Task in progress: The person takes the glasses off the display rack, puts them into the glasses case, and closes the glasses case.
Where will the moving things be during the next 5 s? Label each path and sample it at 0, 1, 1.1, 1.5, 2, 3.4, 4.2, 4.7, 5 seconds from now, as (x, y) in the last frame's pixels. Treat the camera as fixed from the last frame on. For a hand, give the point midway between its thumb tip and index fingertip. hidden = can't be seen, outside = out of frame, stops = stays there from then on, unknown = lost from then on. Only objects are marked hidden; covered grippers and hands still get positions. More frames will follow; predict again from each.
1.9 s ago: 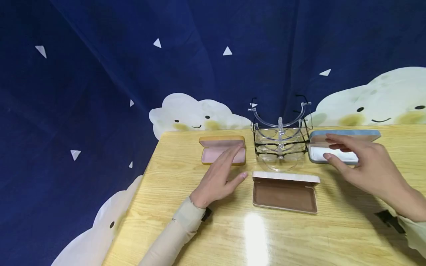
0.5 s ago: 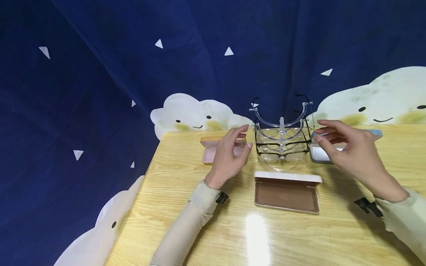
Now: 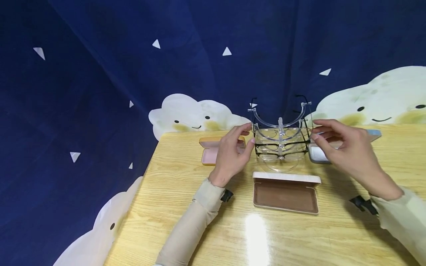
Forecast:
thin metal-framed glasses: (281, 132) (282, 131) (281, 131) (283, 132) (286, 132) (290, 138) (288, 139) stops

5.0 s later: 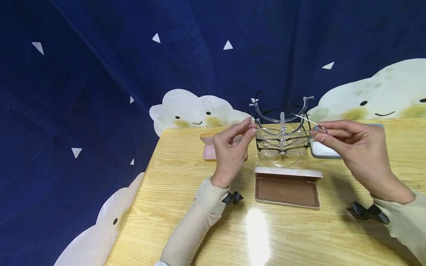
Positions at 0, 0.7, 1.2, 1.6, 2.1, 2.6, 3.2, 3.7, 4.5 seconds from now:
thin metal-framed glasses: (289, 134) (288, 134) (287, 134) (287, 134) (286, 135) (286, 135) (286, 135) (284, 136) (283, 156)
left hand: (255, 124) (254, 122) (255, 122) (257, 124) (258, 126) (259, 128) (259, 129) (259, 130) (256, 152)
right hand: (318, 131) (317, 134) (316, 134) (316, 134) (316, 135) (315, 134) (315, 134) (313, 135) (312, 157)

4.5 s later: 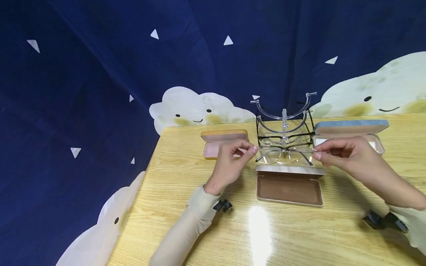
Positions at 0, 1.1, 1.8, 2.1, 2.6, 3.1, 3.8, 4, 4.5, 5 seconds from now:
thin metal-framed glasses: (286, 154) (288, 185) stops
left hand: (258, 150) (265, 183) (265, 187) (265, 186) (266, 184) (260, 179) (261, 169) (261, 170) (262, 172) (263, 176)
right hand: (315, 155) (318, 187) (318, 188) (316, 189) (317, 185) (326, 180) (320, 164) (318, 166) (320, 170) (319, 177)

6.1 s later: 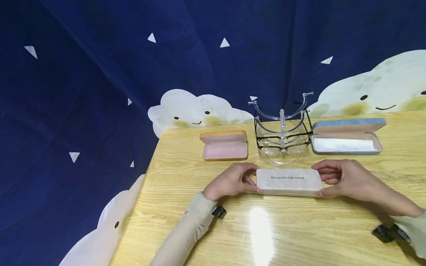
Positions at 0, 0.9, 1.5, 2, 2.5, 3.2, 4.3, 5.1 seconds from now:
left hand: (263, 181) (261, 181) (256, 163) (251, 146) (255, 135) (259, 133) (260, 133) (261, 136)
right hand: (316, 180) (313, 179) (318, 166) (319, 149) (317, 135) (313, 129) (313, 128) (320, 132)

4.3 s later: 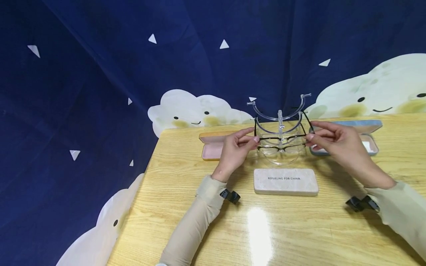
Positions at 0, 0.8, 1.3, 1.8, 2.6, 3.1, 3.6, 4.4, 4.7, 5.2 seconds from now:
black-framed glasses: (283, 141) (287, 143) (289, 144) (294, 147) (293, 144) (292, 144) stops
right hand: (310, 129) (317, 133) (322, 137) (332, 138) (331, 130) (326, 136) (321, 140) (322, 146) stops

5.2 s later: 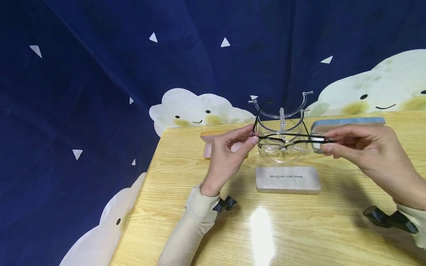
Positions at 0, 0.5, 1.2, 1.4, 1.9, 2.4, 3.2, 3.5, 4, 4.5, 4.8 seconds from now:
black-framed glasses: (291, 144) (291, 145) (291, 143) (289, 142) (270, 144) (245, 145) (223, 148) (223, 150) (223, 154) (220, 162) (219, 163)
yellow glasses case with pink lining: (224, 145) (224, 145) (224, 145) (224, 145) (224, 145) (224, 145) (224, 145) (224, 145) (224, 146) (218, 158) (218, 159)
left hand: (257, 132) (259, 135) (262, 138) (261, 138) (244, 141) (224, 141) (208, 144) (208, 147) (209, 150) (206, 155) (206, 155)
right hand: (324, 143) (324, 143) (326, 140) (323, 140) (301, 146) (270, 147) (245, 151) (251, 154) (246, 157) (245, 165) (244, 166)

